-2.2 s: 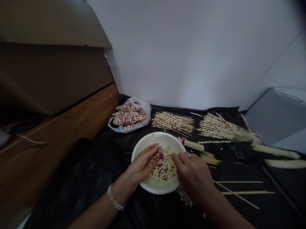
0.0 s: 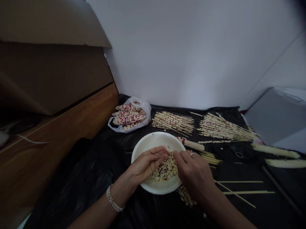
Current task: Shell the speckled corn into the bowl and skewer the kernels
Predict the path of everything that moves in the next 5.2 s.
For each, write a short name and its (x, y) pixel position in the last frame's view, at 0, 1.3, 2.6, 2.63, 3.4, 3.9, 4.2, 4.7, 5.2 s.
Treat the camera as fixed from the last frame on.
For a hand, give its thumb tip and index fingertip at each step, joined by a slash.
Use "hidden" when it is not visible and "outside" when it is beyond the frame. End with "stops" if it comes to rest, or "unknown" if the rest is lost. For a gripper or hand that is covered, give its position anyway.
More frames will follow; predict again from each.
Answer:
left hand: (161, 158)/(163, 148) (156, 146)/(158, 143) (158, 148)/(158, 145) (158, 148)/(158, 145) (159, 157)/(162, 147) (159, 150)/(159, 146) (157, 149)/(158, 144) (157, 151)/(158, 146) (158, 149)/(158, 143)

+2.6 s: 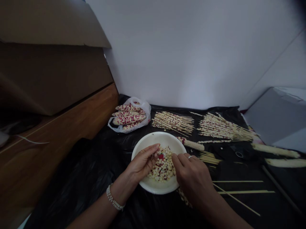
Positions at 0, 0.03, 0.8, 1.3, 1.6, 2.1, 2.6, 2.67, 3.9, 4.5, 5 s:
left hand: (158, 148)/(158, 145) (158, 148)/(158, 145) (159, 157)/(162, 147) (158, 151)/(159, 146) (156, 149)/(158, 144) (157, 151)/(158, 146) (158, 150)/(158, 144) (157, 149)/(158, 144) (156, 148)/(156, 143) (156, 148)/(156, 143) (158, 148)/(159, 144)

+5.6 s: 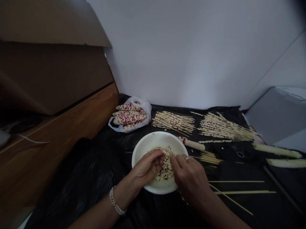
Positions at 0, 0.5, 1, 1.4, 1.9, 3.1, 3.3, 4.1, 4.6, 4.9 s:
bamboo skewer: (205, 181) (207, 177) (205, 177) (205, 177) (205, 177) (208, 181) (208, 181) (205, 180) (178, 158) (172, 163)
left hand: (162, 152)/(162, 150) (157, 152)/(160, 146) (155, 147)/(158, 142) (156, 148)/(158, 143) (155, 146)/(157, 144) (157, 147)/(158, 145) (158, 148)/(159, 146) (159, 148)/(161, 149) (145, 138)/(147, 137) (135, 135)/(138, 131)
right hand: (177, 163)/(173, 165) (180, 159)/(176, 162) (179, 161)/(174, 162) (178, 161)/(174, 163) (178, 161)/(174, 164) (179, 162)/(174, 164) (179, 162)/(174, 165) (177, 161)/(173, 163) (173, 160)/(173, 150) (172, 169)/(175, 172)

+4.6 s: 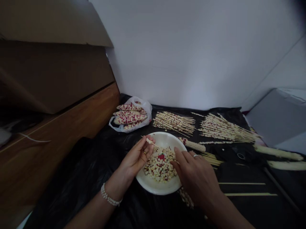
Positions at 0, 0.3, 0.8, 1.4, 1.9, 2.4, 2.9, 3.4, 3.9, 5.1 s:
bamboo skewer: (179, 159) (174, 164) (159, 173) (165, 167) (161, 163) (165, 161) (170, 153) (176, 144) (197, 148) (193, 161)
left hand: (146, 138)/(149, 137) (136, 135)/(139, 131) (135, 127)/(135, 131) (138, 128)/(138, 131) (136, 121)/(137, 124) (149, 128)/(149, 134) (162, 135)/(167, 140) (154, 134)/(157, 133) (179, 161)/(185, 158) (157, 144)/(158, 143)
right hand: (175, 160)/(175, 151) (173, 170)/(177, 173) (169, 182)/(163, 184) (174, 178)/(166, 181) (161, 167)/(159, 177) (167, 164)/(164, 172) (172, 156)/(167, 160) (177, 152)/(178, 140) (187, 149)/(183, 143) (184, 153)/(177, 145)

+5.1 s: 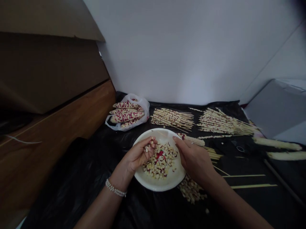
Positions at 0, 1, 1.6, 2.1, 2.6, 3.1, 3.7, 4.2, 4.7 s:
bamboo skewer: (192, 155) (198, 168) (201, 169) (200, 171) (200, 172) (201, 173) (204, 179) stops
handful of speckled corn kernels: (149, 148) (148, 157) (149, 156) (149, 156) (149, 157) (149, 157) (150, 158) stops
left hand: (154, 140)/(154, 139) (153, 145)/(153, 141) (153, 146)/(155, 142) (154, 146)/(154, 142) (154, 146)/(155, 142) (153, 147)/(155, 140) (156, 149)/(155, 142) (156, 148)/(156, 143) (159, 148)/(158, 145)
right hand: (182, 148)/(174, 139) (181, 162)/(169, 150) (182, 163)/(171, 150) (181, 162)/(171, 150) (181, 162)/(171, 150) (180, 163)/(171, 150) (179, 165)/(172, 151) (180, 165)/(172, 152) (180, 167)/(172, 153)

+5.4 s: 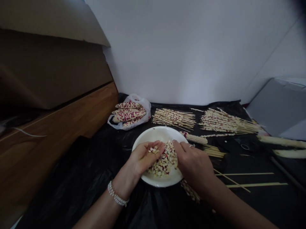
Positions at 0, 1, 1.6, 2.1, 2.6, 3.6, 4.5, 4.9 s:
handful of speckled corn kernels: (153, 149) (153, 148) (152, 149) (151, 147) (150, 148) (152, 149) (157, 154) (158, 154)
left hand: (158, 145)/(160, 138) (156, 141)/(158, 135) (156, 139)/(156, 133) (154, 137)/(155, 132) (155, 138)/(155, 133) (156, 139)/(156, 136) (163, 142)/(163, 140) (164, 145)/(165, 140)
right hand: (180, 150)/(175, 142) (180, 151)/(173, 145) (182, 152)/(173, 144) (182, 152)/(172, 143) (183, 152)/(173, 142) (181, 151)/(176, 149) (180, 149)/(176, 154) (179, 148)/(177, 154)

